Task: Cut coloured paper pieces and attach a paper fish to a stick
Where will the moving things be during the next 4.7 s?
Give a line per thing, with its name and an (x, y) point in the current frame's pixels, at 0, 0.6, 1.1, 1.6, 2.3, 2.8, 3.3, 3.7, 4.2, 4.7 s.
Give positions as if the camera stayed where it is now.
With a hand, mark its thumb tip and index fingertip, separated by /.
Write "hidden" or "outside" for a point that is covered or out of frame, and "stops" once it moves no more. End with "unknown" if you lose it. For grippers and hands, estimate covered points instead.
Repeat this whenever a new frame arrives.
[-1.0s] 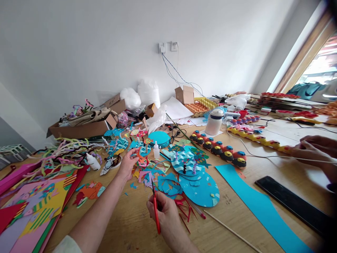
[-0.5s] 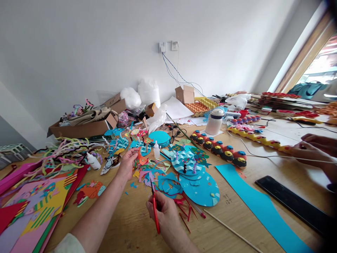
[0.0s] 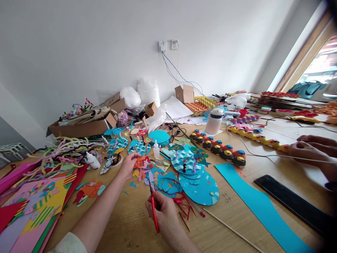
red-handled scissors: (154, 207) (152, 208) (151, 208) (159, 201) (146, 217) (145, 220) (146, 216) (153, 201) (157, 201) (152, 210)
orange paper scrap: (140, 162) (137, 163) (136, 164) (133, 166) (125, 197) (126, 214) (129, 214) (133, 198) (139, 200) (126, 190)
left hand: (139, 159)/(140, 156) (133, 158)/(133, 157) (134, 156)/(133, 153) (136, 157)/(136, 157) (128, 192)/(134, 177) (129, 207)/(141, 188) (130, 204)/(142, 188) (132, 192)/(135, 175) (135, 201)/(137, 203) (127, 193)/(125, 200)
right hand: (149, 204)/(151, 209) (148, 206)/(150, 212) (148, 206)/(151, 212) (148, 195)/(152, 203) (139, 216)/(149, 225) (138, 220)/(147, 229) (139, 215)/(150, 225) (142, 203)/(146, 202) (143, 206)/(150, 200) (143, 205)/(146, 215)

